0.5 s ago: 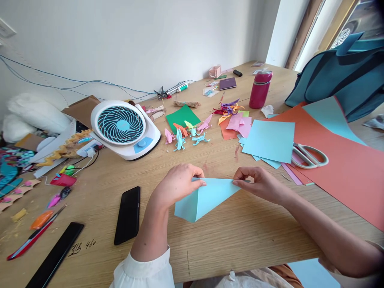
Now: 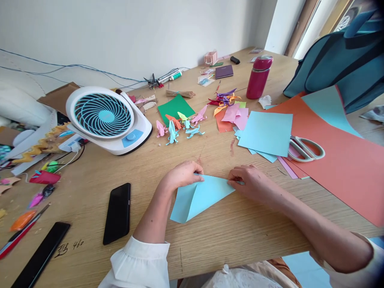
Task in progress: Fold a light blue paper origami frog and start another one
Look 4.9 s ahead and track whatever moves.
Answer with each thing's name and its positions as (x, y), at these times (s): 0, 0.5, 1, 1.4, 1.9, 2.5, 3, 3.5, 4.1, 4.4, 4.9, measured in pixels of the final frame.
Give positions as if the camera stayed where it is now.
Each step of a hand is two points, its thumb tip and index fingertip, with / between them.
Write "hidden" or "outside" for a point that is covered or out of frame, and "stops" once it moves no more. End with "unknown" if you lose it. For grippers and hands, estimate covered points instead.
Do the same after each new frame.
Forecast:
light blue folded origami paper: (200, 195) (201, 193) (207, 192) (199, 182) (199, 186) (200, 186) (201, 185) (201, 185) (197, 185) stops
left hand: (203, 180)/(197, 183) (204, 180)/(201, 179) (208, 182)/(209, 185) (222, 195)/(219, 189) (223, 199)/(220, 189) (222, 203)/(220, 185) (220, 204)/(220, 185) (222, 205)/(221, 184) (223, 210)/(221, 185) (224, 209)/(222, 184) (234, 211)/(224, 186)
right hand: (231, 181)/(234, 186) (232, 182)/(230, 180) (230, 181)/(225, 185) (236, 178)/(227, 182) (255, 194)/(239, 188) (266, 198)/(250, 184) (257, 200)/(241, 187) (259, 201)/(243, 189) (258, 203)/(241, 191) (256, 202)/(239, 189) (252, 202)/(239, 187)

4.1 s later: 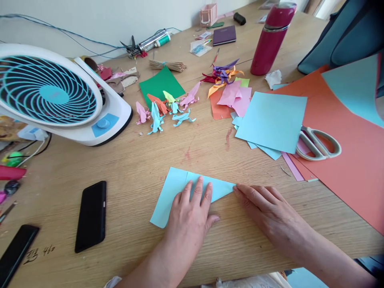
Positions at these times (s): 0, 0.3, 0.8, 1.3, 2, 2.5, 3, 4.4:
light blue folded origami paper: (184, 186) (182, 189) (182, 190) (183, 192) (184, 192) (182, 192) stops
left hand: (212, 214)/(211, 186) (213, 213)/(213, 185) (224, 217)/(215, 187) (231, 224)/(227, 188) (229, 215)/(222, 187) (229, 213)/(220, 187) (236, 220)/(221, 186) (241, 234)/(227, 196)
right hand: (253, 210)/(234, 195) (252, 209)/(232, 193) (247, 208)/(233, 191) (245, 208)/(233, 193) (251, 211)/(227, 195) (246, 210)/(231, 194) (236, 204)/(228, 198) (203, 174)/(192, 179)

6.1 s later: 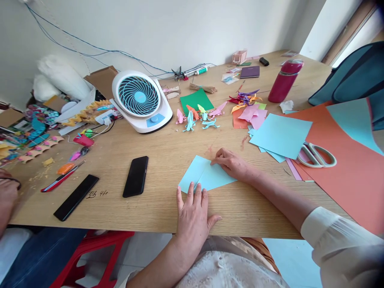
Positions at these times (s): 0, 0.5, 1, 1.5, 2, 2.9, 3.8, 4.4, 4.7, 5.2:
light blue folded origami paper: (205, 174) (205, 175) (206, 175) (217, 175) (217, 175) (200, 196) (206, 188) (223, 173) (221, 178) (214, 170)
left hand: (221, 214)/(207, 191) (207, 217)/(195, 195) (201, 206)/(194, 199) (219, 169)/(216, 153) (222, 174)/(221, 160) (217, 181)/(214, 168) (215, 169)/(209, 171) (210, 146)/(211, 151) (214, 150)/(211, 153) (199, 143)/(197, 148)
right hand: (221, 162)/(210, 165) (222, 163)/(211, 165) (229, 152)/(220, 153) (242, 146)/(233, 144) (244, 143)/(235, 143) (242, 147)/(234, 147) (238, 147)/(232, 148) (227, 160)/(238, 168) (225, 166)/(238, 171) (230, 163)/(245, 169)

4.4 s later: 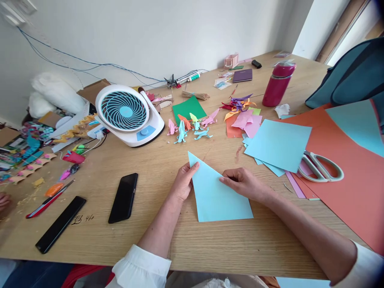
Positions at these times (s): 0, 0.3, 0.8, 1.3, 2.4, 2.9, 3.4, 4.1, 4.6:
light blue folded origami paper: (216, 194) (214, 200) (205, 191) (208, 179) (211, 158) (209, 161) (195, 177) (210, 179) (204, 189)
left hand: (200, 164)/(203, 167) (204, 168)/(202, 170) (188, 160)/(188, 164) (173, 154)/(179, 154) (198, 165)/(193, 163) (201, 170)/(197, 161) (199, 180)/(188, 180) (199, 183)/(203, 179) (190, 204)/(198, 196)
right hand: (219, 179)/(232, 187) (217, 185)/(233, 190) (223, 182)/(240, 188) (228, 168)/(243, 179) (228, 167)/(232, 166) (235, 167)/(234, 167) (229, 199)/(213, 196) (233, 180)/(222, 174) (224, 195)/(218, 199)

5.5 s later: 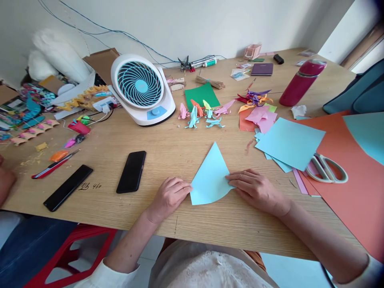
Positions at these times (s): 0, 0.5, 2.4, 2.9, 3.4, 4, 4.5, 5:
light blue folded origami paper: (212, 178) (212, 177) (214, 168) (214, 168) (215, 164) (215, 162) (214, 160) (219, 168)
left hand: (187, 191)/(194, 190) (188, 191)/(193, 190) (207, 177)/(198, 178) (206, 176)/(196, 177) (206, 174)/(198, 176) (204, 170)/(202, 169) (204, 169)/(206, 163) (217, 190)/(216, 174)

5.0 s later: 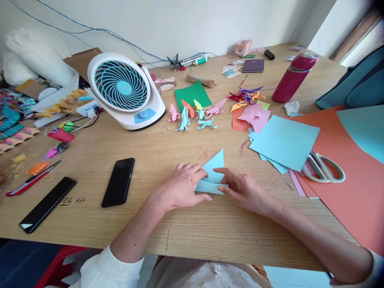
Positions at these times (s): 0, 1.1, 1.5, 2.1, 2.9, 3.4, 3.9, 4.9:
left hand: (210, 198)/(209, 180) (210, 182)/(202, 181) (211, 186)/(199, 179) (208, 180)/(208, 173) (200, 181)/(201, 181) (201, 201)/(215, 195) stops
right hand: (221, 185)/(214, 172) (230, 181)/(219, 167) (225, 182)/(219, 181) (220, 179)/(218, 181) (220, 179)/(217, 181) (220, 179)/(217, 180) (222, 177)/(215, 173) (234, 200)/(219, 192)

